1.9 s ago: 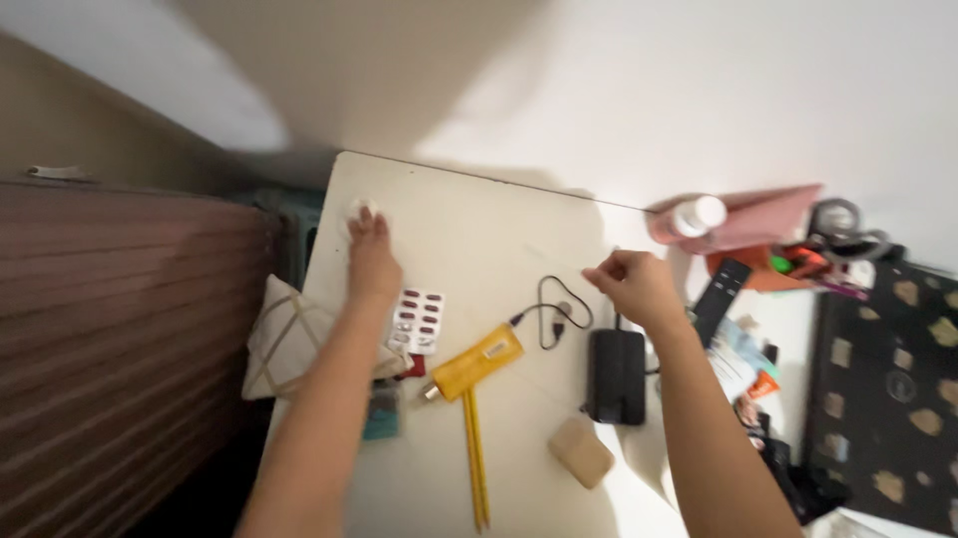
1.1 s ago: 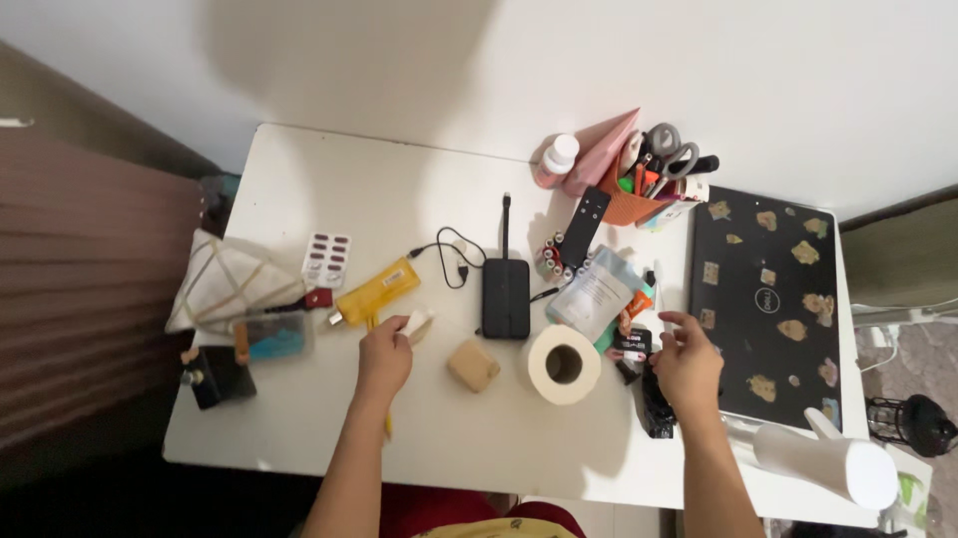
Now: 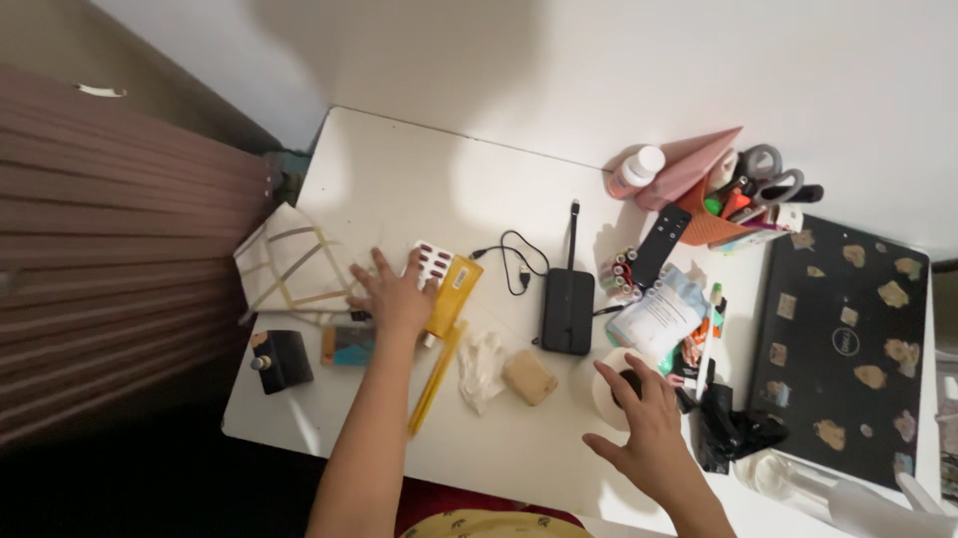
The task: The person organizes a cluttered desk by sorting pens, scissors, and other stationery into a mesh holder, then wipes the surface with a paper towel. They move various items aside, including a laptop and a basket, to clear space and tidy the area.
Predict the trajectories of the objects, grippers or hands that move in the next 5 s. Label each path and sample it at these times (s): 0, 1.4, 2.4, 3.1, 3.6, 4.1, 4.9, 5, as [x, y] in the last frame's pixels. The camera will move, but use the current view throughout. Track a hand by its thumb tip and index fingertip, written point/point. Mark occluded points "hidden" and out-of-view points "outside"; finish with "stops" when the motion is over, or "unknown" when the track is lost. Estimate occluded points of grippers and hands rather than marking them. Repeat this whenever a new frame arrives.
blister pack of dark red pills: [431, 265] hidden hidden hidden [476, 309] stops
yellow tube: [452, 296] hidden hidden [506, 330] stops
pair of yellow pencils: [434, 381] hidden hidden [539, 466] stops
cloth-lined wicker basket: hidden outside outside outside outside [623, 507] [637, 468] [637, 468]
bunch of orange and teal packets: hidden [552, 425] [552, 425] [552, 425] [552, 425] [552, 425] [564, 440] [576, 423]
toilet paper roll: [623, 387] [718, 408] stops
left hand: [435, 284]/[415, 251] outside outside outside outside/[596, 521] outside/[556, 483] [613, 466]/[625, 436] [607, 462]/[621, 431]
right hand: [587, 444]/[599, 363] outside outside outside outside/[693, 537] [695, 476]/[691, 461] [701, 485]/[725, 464] [715, 476]/[734, 456]

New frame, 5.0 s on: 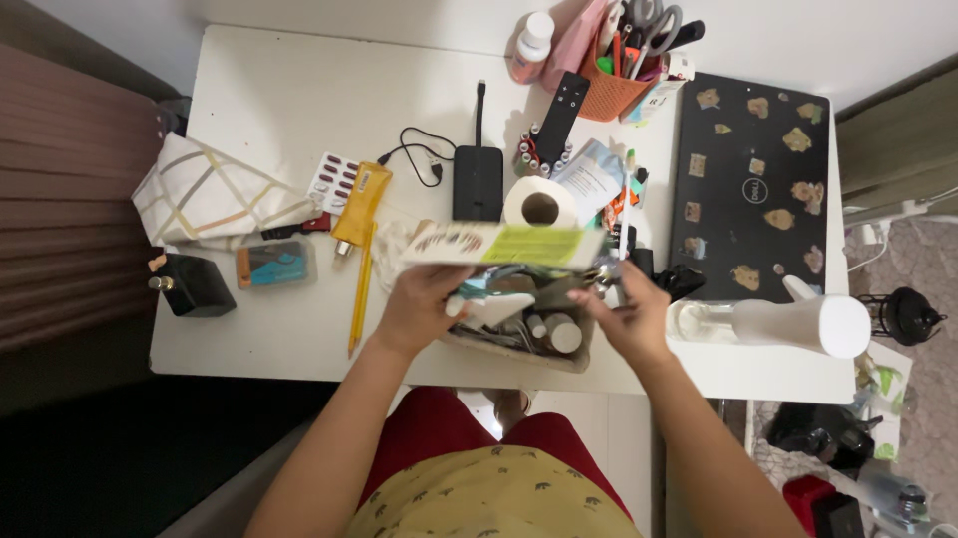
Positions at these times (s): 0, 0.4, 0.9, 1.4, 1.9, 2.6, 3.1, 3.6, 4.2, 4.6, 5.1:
cloth-lined wicker basket: [519, 318] [519, 318] [519, 318] [519, 318] [518, 324] [531, 238] [517, 210] [557, 203] [546, 182] [471, 116] [317, 49]
green and purple pouch: [501, 247] [648, 123] [587, 107] [617, 107] stops
slim translucent bottle: [599, 284] [629, 236] [613, 221] [616, 265] stops
bunch of orange and teal packets: [482, 296] [443, 243] [419, 221] [413, 225] [403, 231] [403, 231] [395, 259] [412, 271] [410, 256] stops
left hand: [470, 300]/[473, 263] [422, 228]/[414, 215] [408, 203]/[382, 189] [406, 218]/[349, 189] [454, 319]/[441, 278] [446, 200]/[441, 225] [389, 238]/[387, 233] [445, 316]/[392, 276] [410, 198]/[425, 170] [390, 137]/[383, 106] [263, 79]/[272, 81]
right hand: [574, 293]/[589, 269] [654, 208]/[676, 193] [616, 177]/[631, 155] [638, 213]/[684, 187] [584, 328]/[607, 311] [562, 123]/[571, 156] [545, 123]/[534, 122] [590, 126]/[574, 134] [618, 197]/[636, 199] [527, 137]/[563, 56] [363, 105]/[340, 41]

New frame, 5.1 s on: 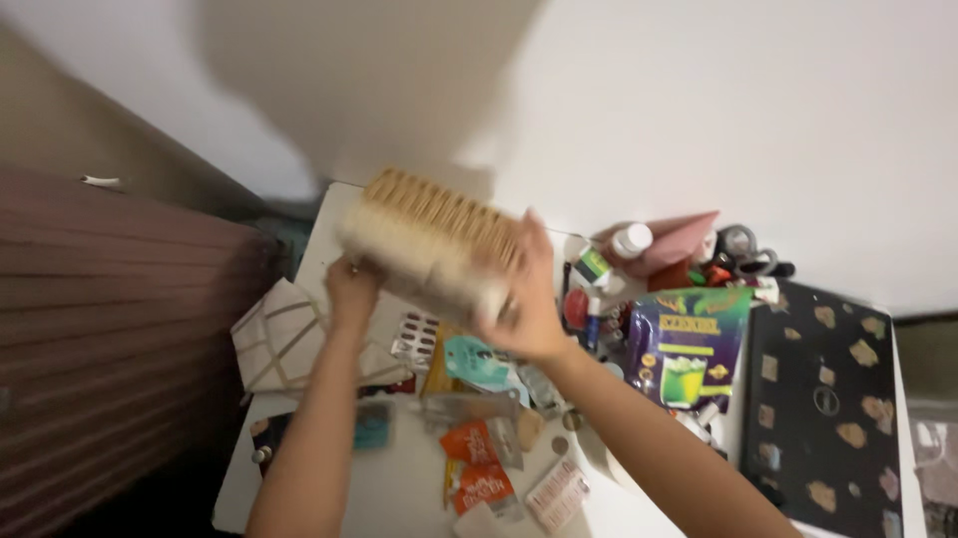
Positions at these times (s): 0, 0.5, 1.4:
cloth-lined wicker basket: [434, 247] [400, 222] [434, 203]
left hand: [373, 254]/[377, 250] [335, 230]/[326, 240] [586, 332]/[588, 308]
right hand: [477, 314]/[475, 273] [507, 241]/[516, 209] [715, 312]/[715, 310]

